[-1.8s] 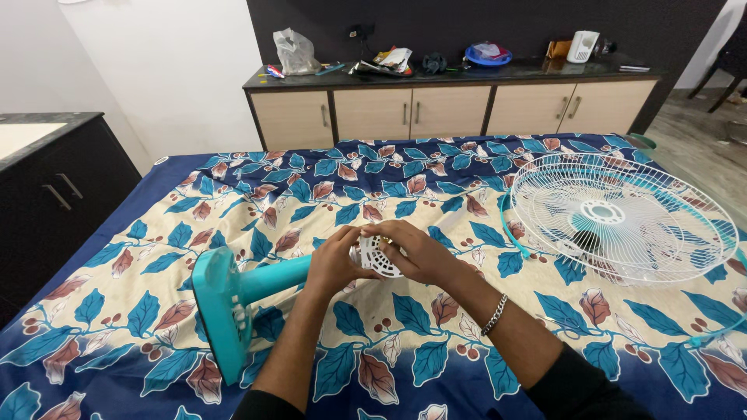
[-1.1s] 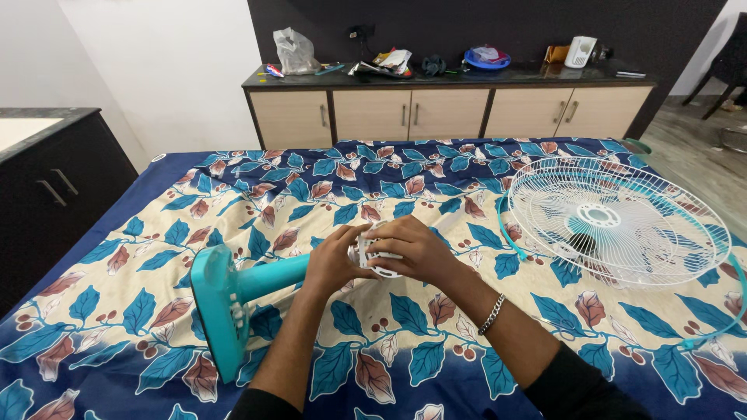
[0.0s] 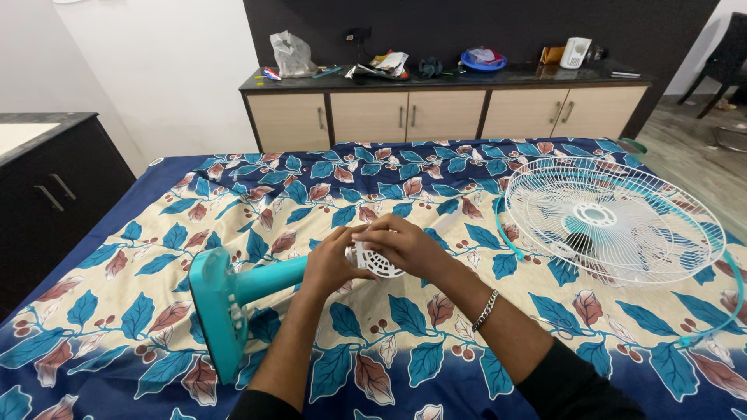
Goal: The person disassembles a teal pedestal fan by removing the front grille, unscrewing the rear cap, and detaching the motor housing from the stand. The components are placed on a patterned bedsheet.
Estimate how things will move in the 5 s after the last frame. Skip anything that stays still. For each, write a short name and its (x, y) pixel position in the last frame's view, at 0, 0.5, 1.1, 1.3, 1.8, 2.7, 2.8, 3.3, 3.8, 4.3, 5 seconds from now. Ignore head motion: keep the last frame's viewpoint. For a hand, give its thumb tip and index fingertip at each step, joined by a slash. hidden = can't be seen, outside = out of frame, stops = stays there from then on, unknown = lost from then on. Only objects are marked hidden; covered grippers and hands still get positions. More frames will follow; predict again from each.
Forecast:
yellow screwdriver: hidden (378, 240) (381, 245) (381, 244) (382, 242) (382, 246) (383, 247) (394, 213) (401, 217) (392, 214) (388, 215)
right hand: (367, 252)/(359, 237) (373, 250)/(362, 230) (378, 253)/(365, 235) (374, 250)/(362, 229) (373, 256)/(366, 232) (376, 257)/(368, 234) (384, 251)/(371, 236) (398, 200)/(392, 199) (397, 205)/(404, 196) (384, 210)/(389, 197) (384, 211)/(384, 201)

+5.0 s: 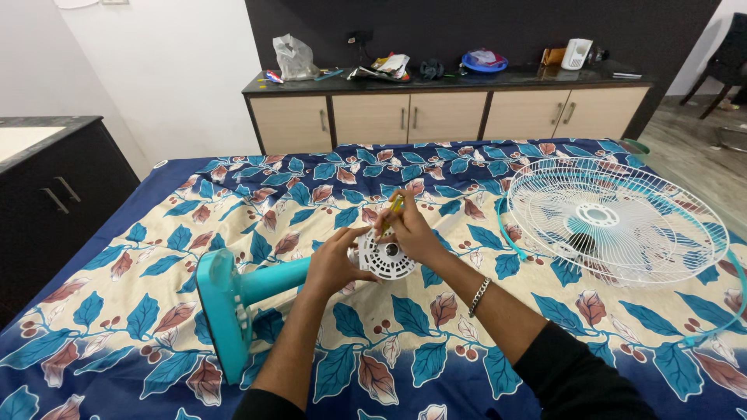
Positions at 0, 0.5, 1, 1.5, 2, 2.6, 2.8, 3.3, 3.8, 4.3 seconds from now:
yellow screwdriver: (391, 216) (354, 231) (339, 227) (336, 232) (340, 229) (338, 228) (340, 225) (362, 218) (382, 236) (371, 243)
left hand: (379, 287)/(370, 230) (378, 286)/(364, 244) (376, 284)/(358, 242) (377, 287)/(355, 250) (375, 285)/(356, 245) (376, 286)/(360, 249) (376, 284)/(360, 243) (377, 285)/(364, 233) (377, 286)/(368, 230) (377, 287)/(369, 229)
right hand: (386, 212)/(386, 202) (356, 242)/(339, 230) (331, 234)/(324, 230) (330, 240)/(320, 234) (330, 236)/(321, 228) (329, 235)/(322, 227) (330, 232)/(325, 226) (358, 258)/(368, 226) (378, 259)/(384, 238) (374, 256)/(375, 243)

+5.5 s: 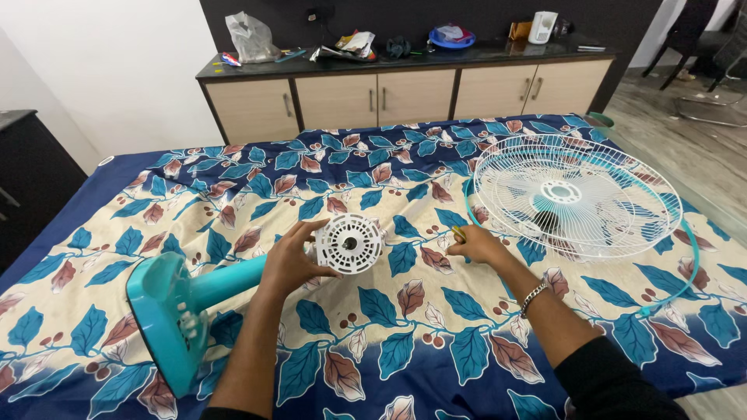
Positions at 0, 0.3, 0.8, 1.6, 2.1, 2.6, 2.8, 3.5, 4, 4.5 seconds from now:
yellow screwdriver: (459, 234) (460, 239) (414, 230) (387, 234) (386, 233) (386, 233) (387, 234) (388, 231) stops
left hand: (340, 281)/(327, 222) (341, 281)/(328, 223) (342, 283)/(331, 223) (333, 254)/(322, 230) (333, 255)/(315, 239) (338, 263)/(313, 249) (339, 264)/(312, 249) (336, 265)/(312, 257) (324, 248)/(311, 256) (325, 251)/(310, 255)
right hand: (449, 253)/(465, 246) (448, 256)/(465, 251) (400, 272)/(411, 226) (361, 282)/(366, 220) (362, 279)/(373, 224) (365, 280)/(374, 226) (365, 280)/(374, 226) (363, 273)/(379, 224) (357, 268)/(378, 225) (358, 264)/(375, 221)

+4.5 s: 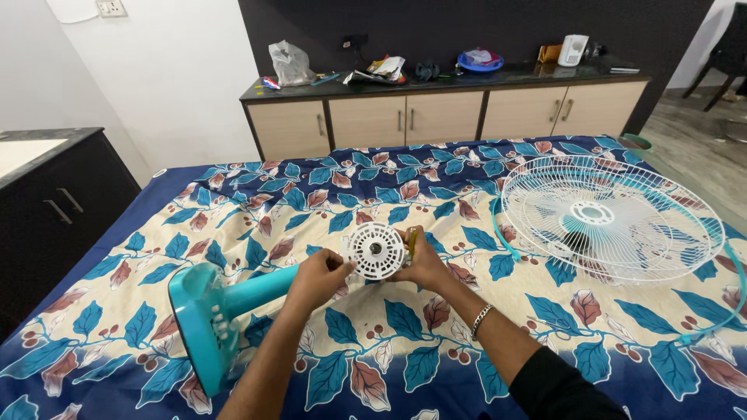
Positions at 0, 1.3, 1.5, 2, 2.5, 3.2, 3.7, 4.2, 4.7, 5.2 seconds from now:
teal fan stand with white motor housing: (261, 291) (266, 287) (267, 287) (276, 283) (283, 275) (290, 276) (291, 277) (291, 276) (292, 279) (282, 275)
round white perforated motor cap: (376, 251) (379, 249) (383, 253) (388, 262) (389, 269) (387, 286) (387, 290) (388, 294) (388, 299) (376, 282)
yellow screwdriver: (412, 244) (408, 238) (421, 233) (421, 249) (423, 246) (422, 259) (420, 243) (401, 248) (406, 253) (387, 235)
left hand: (354, 264)/(340, 267) (376, 282)/(379, 215) (376, 287)/(381, 216) (376, 295)/(391, 227) (371, 286)/(399, 239) (392, 276)/(400, 258) (402, 278)/(404, 269) (402, 292)/(403, 281) (380, 310)/(379, 289) (359, 289)/(363, 269)
right hand: (386, 278)/(404, 237) (386, 278)/(400, 236) (394, 251)/(407, 232) (394, 257)/(403, 252) (395, 260)/(405, 253) (400, 284)/(415, 269) (408, 251)/(403, 233) (395, 253)/(396, 235) (397, 293)/(395, 234) (379, 263)/(383, 236)

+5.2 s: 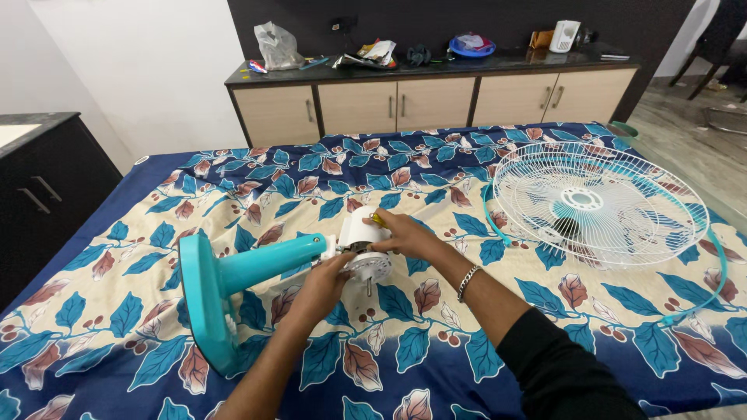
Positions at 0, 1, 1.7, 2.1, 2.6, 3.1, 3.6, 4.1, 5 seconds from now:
teal fan stand with white motor housing: (272, 261) (275, 264) (274, 266) (271, 264) (271, 264) (274, 253) (276, 241) (271, 236) (281, 226)
round white perforated motor cap: (368, 267) (370, 295) (411, 270) (498, 262) (514, 268) (511, 280) stops
yellow screwdriver: (378, 220) (409, 264) (464, 251) (518, 276) (494, 284) (415, 247) (421, 237) (415, 242) (426, 253)
left hand: (351, 274)/(354, 254) (357, 276)/(354, 262) (346, 284)/(368, 266) (362, 282)/(378, 271) (342, 293)/(350, 240) (290, 257)/(298, 236) (300, 234)/(309, 219) (291, 243)/(305, 219) (294, 255)/(323, 230)
right hand: (370, 248)/(374, 222) (391, 294)/(398, 266) (441, 274)/(461, 257) (511, 286)/(519, 277) (475, 299)/(496, 291) (391, 249)/(406, 250) (390, 232)/(397, 241) (391, 239)/(401, 239) (426, 262)/(428, 246)

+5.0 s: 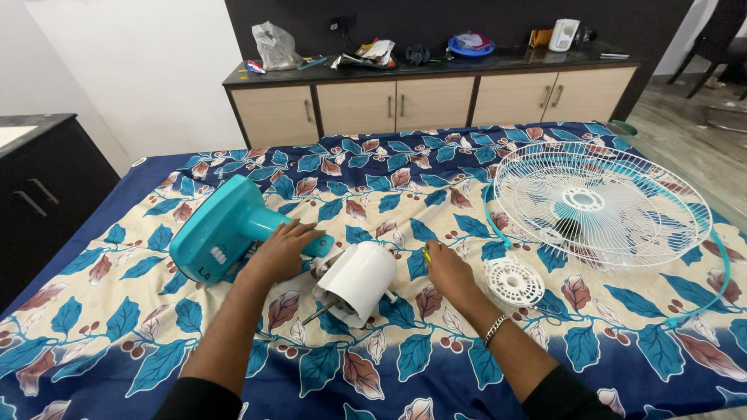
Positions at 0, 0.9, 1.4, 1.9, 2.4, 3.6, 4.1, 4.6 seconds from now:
teal fan stand with white motor housing: (280, 229) (283, 233) (272, 216) (265, 215) (263, 217) (266, 217) (259, 212) (259, 215)
yellow screwdriver: (427, 254) (436, 268) stops
left hand: (293, 258)/(322, 232) (356, 310)/(364, 251) (347, 275)/(367, 243) (328, 266)/(333, 231) (329, 271)/(307, 218) (329, 273)/(342, 234) (246, 291)/(298, 252) (257, 246)/(282, 222)
right hand: (427, 263)/(429, 246) (384, 297)/(387, 290) (369, 260)/(379, 259) (352, 239)/(370, 242) (348, 243)/(367, 245) (352, 256)/(368, 250) (335, 251)/(357, 253) (336, 264)/(358, 266)

